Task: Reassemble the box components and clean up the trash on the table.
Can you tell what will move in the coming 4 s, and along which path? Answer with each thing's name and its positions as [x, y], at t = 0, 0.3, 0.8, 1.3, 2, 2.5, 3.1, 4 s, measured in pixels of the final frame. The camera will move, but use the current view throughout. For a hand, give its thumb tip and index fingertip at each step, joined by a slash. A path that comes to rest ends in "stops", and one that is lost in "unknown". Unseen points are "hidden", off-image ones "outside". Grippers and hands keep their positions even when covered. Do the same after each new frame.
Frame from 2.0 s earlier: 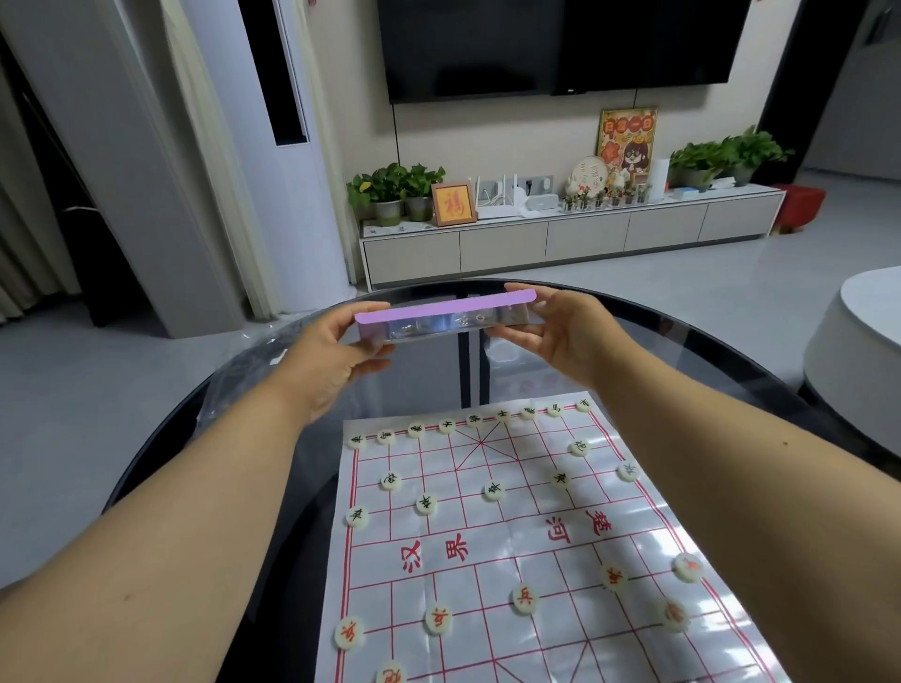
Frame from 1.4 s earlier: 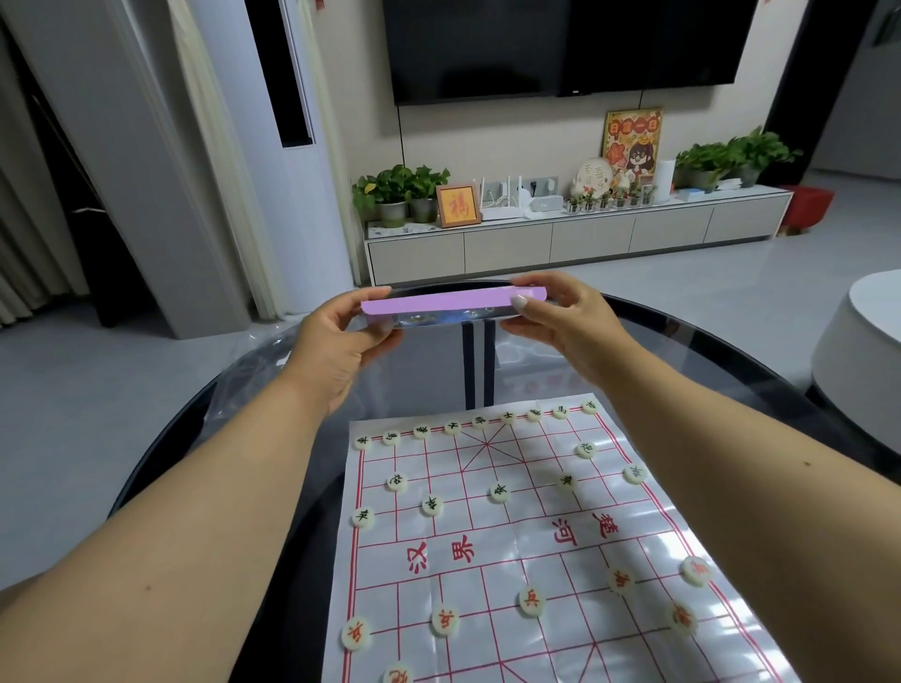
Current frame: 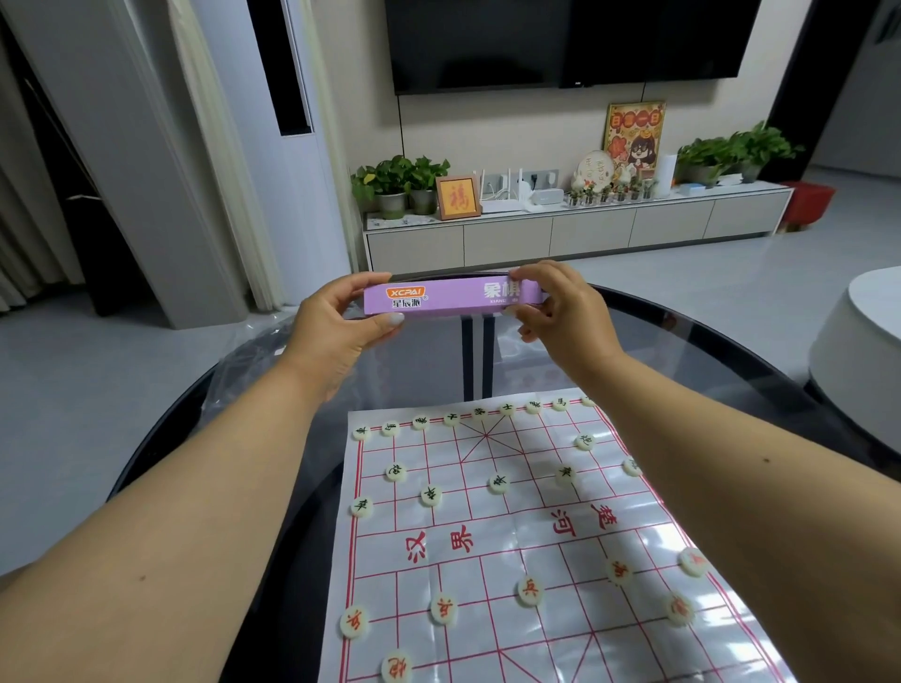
purple chess game box: [453, 294] [452, 294] [451, 299] [452, 300] [548, 303] [693, 351] [708, 379] [713, 372]
left hand: [401, 319]/[391, 279] [398, 315]/[389, 279] [399, 322]/[389, 283] [389, 311]/[390, 292] [489, 305]/[501, 300] [668, 365]/[670, 355] [716, 380]/[688, 410] [439, 411]/[433, 379]
right hand: [511, 303]/[511, 273] [512, 298]/[514, 267] [502, 304]/[509, 278] [504, 293]/[520, 278] [653, 294]/[650, 286] outside/[841, 350] outside/[862, 415] [548, 386]/[542, 409]

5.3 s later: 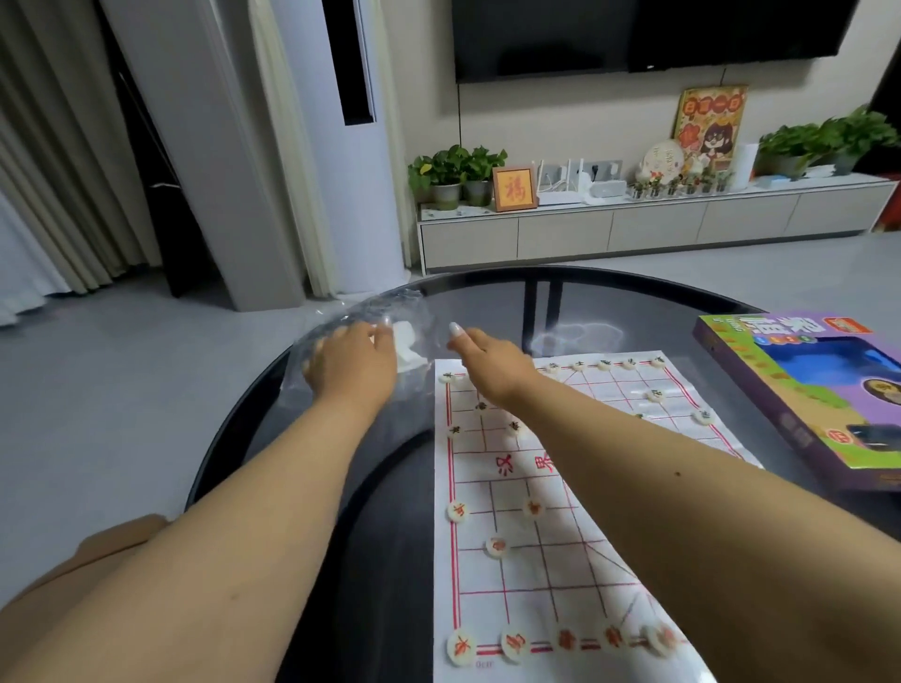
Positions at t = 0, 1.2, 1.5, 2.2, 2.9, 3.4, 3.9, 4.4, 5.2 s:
clear plastic bag: [359, 338] [270, 392] [267, 448] [312, 466] [303, 503] [279, 404] [325, 471] [341, 533] [369, 428]
left hand: [378, 316]/[371, 337] [113, 467]/[160, 414] [112, 455]/[198, 450] [207, 454]/[225, 402] [185, 497]/[170, 502] [177, 443]/[186, 446] [255, 529]/[260, 438] [312, 560]/[233, 624] [311, 533]/[296, 441]
right hand: [452, 325]/[450, 342] [366, 397]/[359, 382] [354, 455]/[358, 406] [387, 444]/[361, 396] [384, 428]/[400, 421] [286, 481]/[404, 425] [353, 524]/[370, 406] [296, 540]/[387, 395] [360, 562]/[362, 416]

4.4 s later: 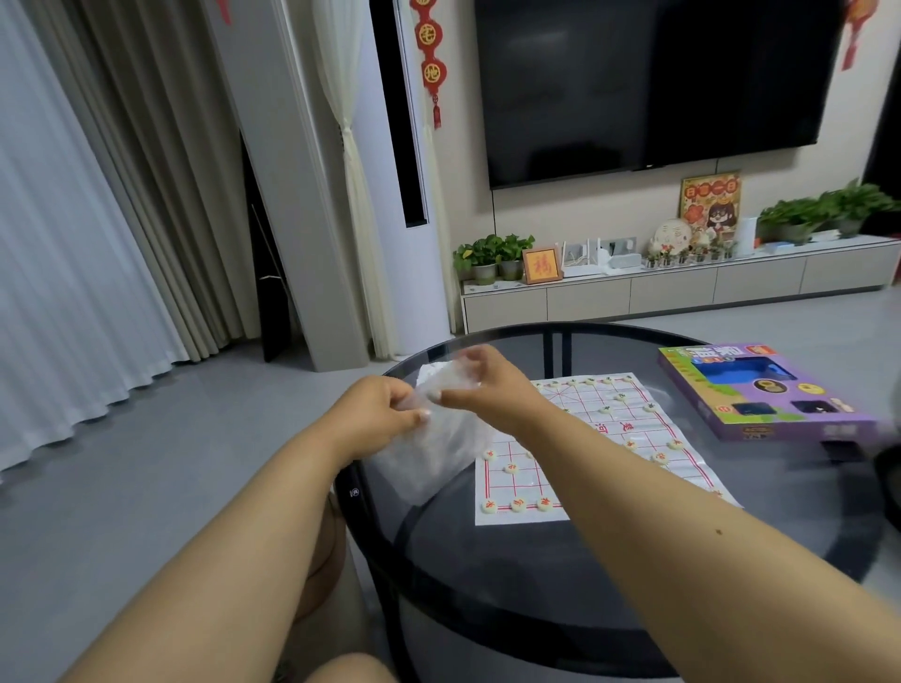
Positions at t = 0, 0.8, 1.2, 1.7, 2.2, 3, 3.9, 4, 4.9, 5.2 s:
clear plastic bag: [429, 444] [443, 393] [444, 425] [445, 410] [429, 423] [409, 428] [373, 434] [359, 438] [244, 551] [226, 586]
crumpled white tissue: [439, 375] [439, 375] [439, 375] [439, 375] [439, 375] [432, 372] [382, 391] [365, 417] [247, 558] [228, 594]
brown trash can lid: [324, 560] [324, 560] [324, 560] [324, 560] [324, 560] [324, 560] [324, 560] [324, 560] [324, 560] [266, 542]
left hand: [429, 414]/[407, 423] [428, 405]/[421, 375] [428, 421]/[420, 421] [435, 411]/[437, 367] [432, 434]/[425, 396] [387, 420]/[398, 422] [364, 440]/[362, 427] [359, 436]/[356, 420] [208, 513]/[234, 522] [174, 564]/[207, 568]
right hand: [430, 390]/[455, 358] [449, 404]/[448, 358] [453, 400]/[463, 389] [446, 382]/[475, 373] [434, 418]/[440, 401] [437, 361]/[442, 363] [396, 386]/[382, 383] [375, 404]/[359, 407] [271, 520]/[248, 520] [269, 604]/[254, 602]

